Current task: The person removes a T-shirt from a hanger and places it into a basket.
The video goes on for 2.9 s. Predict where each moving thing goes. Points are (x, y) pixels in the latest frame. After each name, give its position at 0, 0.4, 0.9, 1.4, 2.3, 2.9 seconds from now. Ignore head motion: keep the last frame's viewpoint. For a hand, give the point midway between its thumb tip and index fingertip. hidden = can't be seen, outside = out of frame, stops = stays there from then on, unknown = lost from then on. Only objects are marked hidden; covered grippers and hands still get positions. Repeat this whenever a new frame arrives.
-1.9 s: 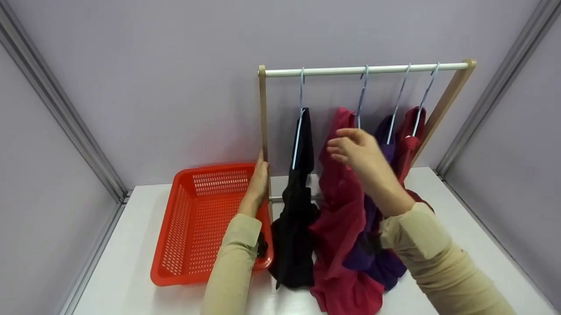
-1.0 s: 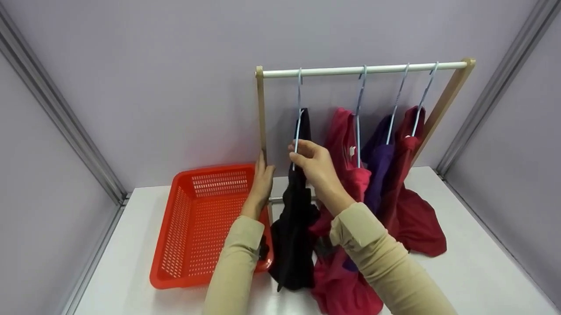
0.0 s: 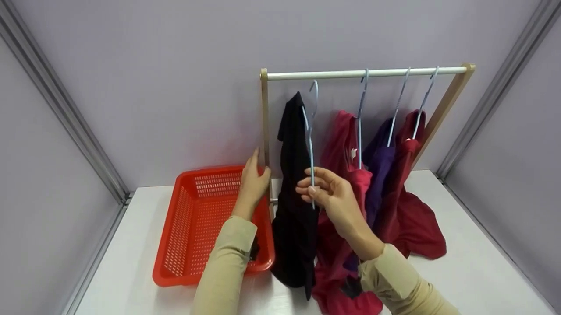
black T-shirt: (295, 206) (298, 211) (304, 224) (309, 233) (316, 240) hidden
light blue wire hanger: (310, 149) (319, 174) (329, 199) (339, 207) (347, 210) hidden
left hand: (266, 157) (274, 150) (300, 154) (308, 163) (290, 149) unknown
right hand: (306, 180) (318, 214) (334, 238) (344, 226) (358, 225) unknown

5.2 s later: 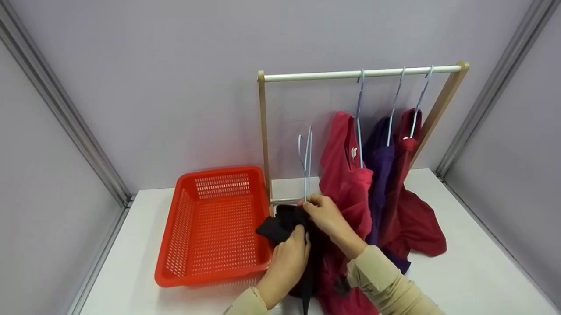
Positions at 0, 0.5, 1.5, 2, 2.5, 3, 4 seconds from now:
black T-shirt: (295, 238) (295, 240) (293, 241) (295, 245) (298, 246) (299, 249) hidden
light blue wire hanger: (308, 175) (299, 175) (302, 161) (306, 162) (304, 161) (300, 153) hidden
left hand: (306, 233) (300, 231) (297, 242) (300, 250) (305, 250) (296, 245) unknown
right hand: (302, 204) (295, 196) (298, 170) (300, 164) (300, 156) (296, 143) unknown

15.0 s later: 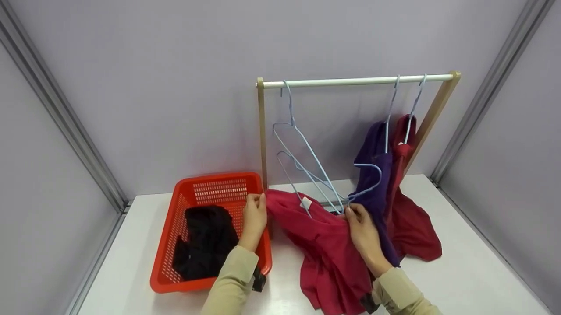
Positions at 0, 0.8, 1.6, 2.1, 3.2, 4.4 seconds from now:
pink T-shirt: (329, 248) (326, 250) (321, 253) stops
light blue wire hanger: (326, 194) (321, 177) (314, 184) (314, 191) (334, 171) (341, 170)
left hand: (265, 194) (299, 208) (321, 231) (322, 233) (311, 249) (317, 264)
right hand: (345, 206) (331, 194) (320, 203) (322, 203) (332, 162) (340, 144)

